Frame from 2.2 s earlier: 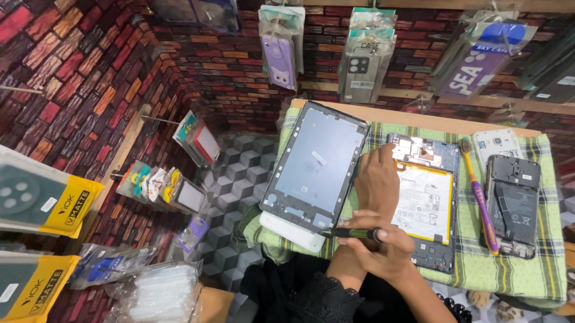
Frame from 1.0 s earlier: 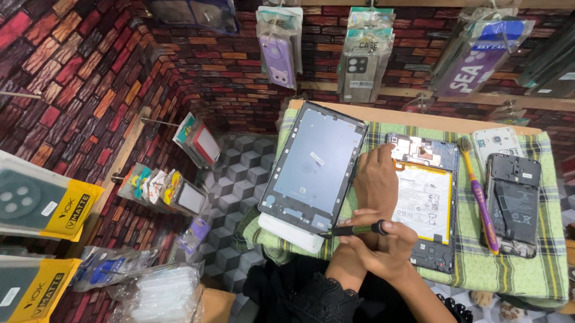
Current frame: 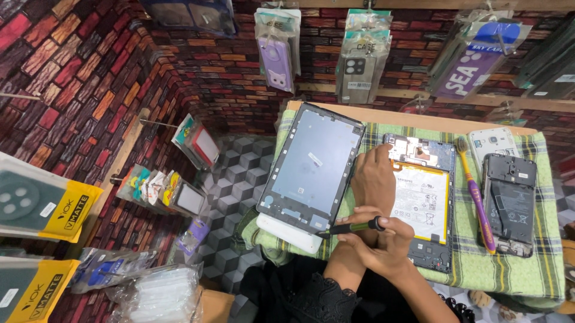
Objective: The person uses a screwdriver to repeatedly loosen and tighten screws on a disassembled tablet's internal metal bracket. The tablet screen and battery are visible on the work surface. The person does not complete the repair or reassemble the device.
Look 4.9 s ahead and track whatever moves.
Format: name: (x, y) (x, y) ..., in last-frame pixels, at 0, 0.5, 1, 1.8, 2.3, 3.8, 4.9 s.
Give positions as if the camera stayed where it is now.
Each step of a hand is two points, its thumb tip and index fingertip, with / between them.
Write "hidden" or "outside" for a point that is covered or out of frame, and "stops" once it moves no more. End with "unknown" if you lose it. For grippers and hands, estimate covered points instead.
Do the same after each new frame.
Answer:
green and black precision screwdriver: (350, 228) (350, 227) (353, 225) (350, 229) (350, 229) (447, 195) (455, 176)
left hand: (385, 156)/(386, 144) (384, 156)/(386, 144) (384, 158)/(386, 145) (382, 159)/(384, 147) (382, 161)/(384, 148) (302, 246)/(312, 233) (336, 222)/(335, 215)
right hand: (342, 234)/(378, 218) (342, 233)/(376, 218) (345, 232)/(381, 213) (341, 233)/(377, 219) (341, 235)/(378, 219) (431, 197)/(498, 196) (443, 177)/(514, 178)

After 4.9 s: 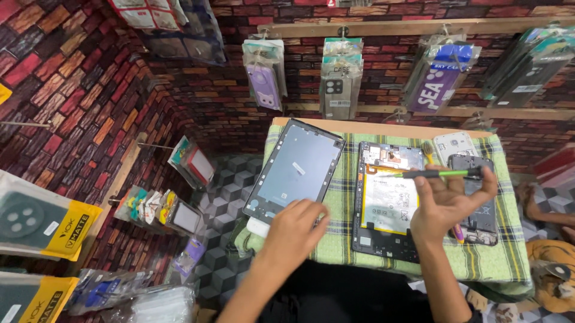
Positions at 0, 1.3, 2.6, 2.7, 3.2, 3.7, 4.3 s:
green and black precision screwdriver: (429, 174) (409, 175) (381, 148) (380, 148) (377, 148) (373, 145) (381, 140)
left hand: (325, 220)/(324, 214) (361, 172)/(362, 170) (366, 186)/(356, 162) (365, 186)/(355, 162) (365, 186)/(355, 163) (365, 186)/(354, 163) (356, 172)/(353, 156)
right hand: (419, 176)/(479, 172) (397, 178)/(445, 174) (377, 154)/(403, 135) (375, 155)/(400, 135) (374, 154)/(396, 136) (375, 149)/(391, 131) (375, 141)/(403, 120)

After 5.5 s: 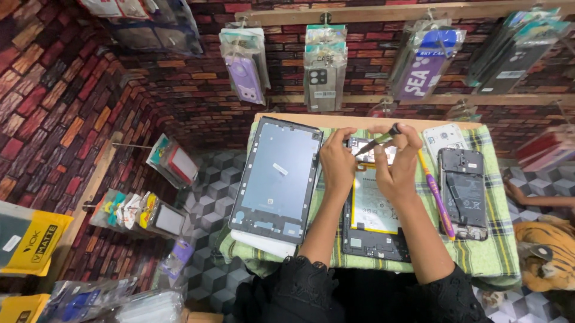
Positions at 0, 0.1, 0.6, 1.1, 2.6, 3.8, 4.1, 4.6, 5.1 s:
green and black precision screwdriver: (376, 142) (372, 142) (369, 147) (354, 136) (366, 131) stops
left hand: (342, 148)/(353, 129) (342, 150)/(352, 129) (335, 144)/(348, 125) (336, 141)/(347, 126) (336, 124)/(339, 107) (340, 137)/(348, 126) (341, 138)/(349, 128) (339, 140)/(349, 130) (339, 144)/(348, 131)
right hand: (374, 145)/(399, 128) (371, 145)/(393, 126) (357, 146)/(387, 128) (355, 140)/(368, 112) (355, 140)/(384, 112) (361, 137)/(385, 116) (365, 138)/(385, 118) (364, 140)/(380, 118) (367, 137)/(384, 112)

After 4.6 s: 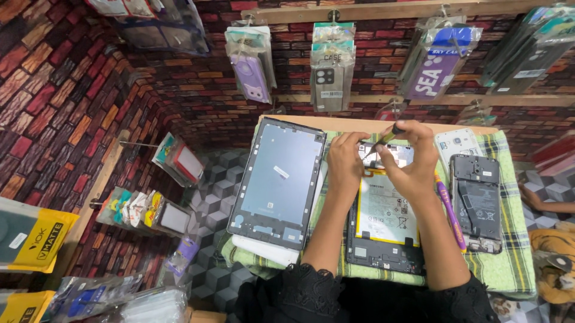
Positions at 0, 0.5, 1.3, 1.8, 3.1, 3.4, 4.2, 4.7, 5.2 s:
green and black precision screwdriver: (381, 142) (385, 140) (378, 139) (380, 141) (387, 134) (401, 128) stops
left hand: (353, 146)/(365, 136) (354, 149)/(364, 136) (352, 144)/(362, 134) (352, 145)/(362, 135) (349, 145)/(359, 136) (361, 143)/(365, 132) (366, 141)/(365, 137) (313, 139)/(308, 136) (301, 143)/(295, 138)
right hand: (381, 147)/(401, 124) (385, 144)/(404, 118) (378, 146)/(394, 125) (385, 145)/(401, 122) (379, 142)/(409, 119) (395, 132)/(433, 117) (394, 133)/(434, 117) (397, 131)/(436, 114) (396, 128)/(428, 107)

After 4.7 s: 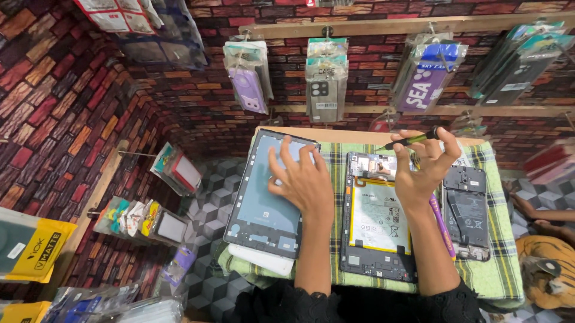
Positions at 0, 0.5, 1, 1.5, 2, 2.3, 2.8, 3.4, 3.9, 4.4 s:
green and black precision screwdriver: (404, 141) (402, 141) (389, 143) (382, 142) stops
left hand: (314, 153)/(310, 150) (303, 156)/(297, 152) (351, 159)/(352, 152) (353, 164)/(355, 156) (353, 162)/(353, 156) (352, 161)/(353, 155) (350, 160)/(351, 152) stops
right hand: (398, 145)/(436, 129) (396, 142)/(428, 122) (383, 145)/(409, 124) (377, 147)/(401, 125) (380, 143)/(403, 123) (381, 145)/(404, 127) (387, 147)/(406, 125) (383, 144)/(403, 126) (378, 146)/(398, 128) (383, 147)/(401, 128)

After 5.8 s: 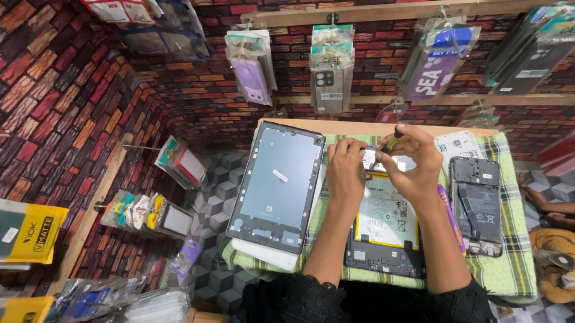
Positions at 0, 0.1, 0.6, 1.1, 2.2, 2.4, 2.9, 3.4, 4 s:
left hand: (361, 153)/(364, 146) (361, 152)/(364, 146) (360, 153)/(363, 146) (359, 154)/(362, 146) (358, 153)/(360, 147) (358, 153)/(360, 146) (350, 158)/(359, 146) (348, 167)/(358, 147) (347, 166)/(357, 148)
right hand: (378, 153)/(401, 126) (378, 154)/(401, 126) (376, 154)/(397, 128) (377, 155)/(395, 130) (383, 156)/(397, 133) (379, 158)/(395, 136) (386, 155)/(400, 136) (375, 161)/(394, 137) (382, 156)/(394, 135)

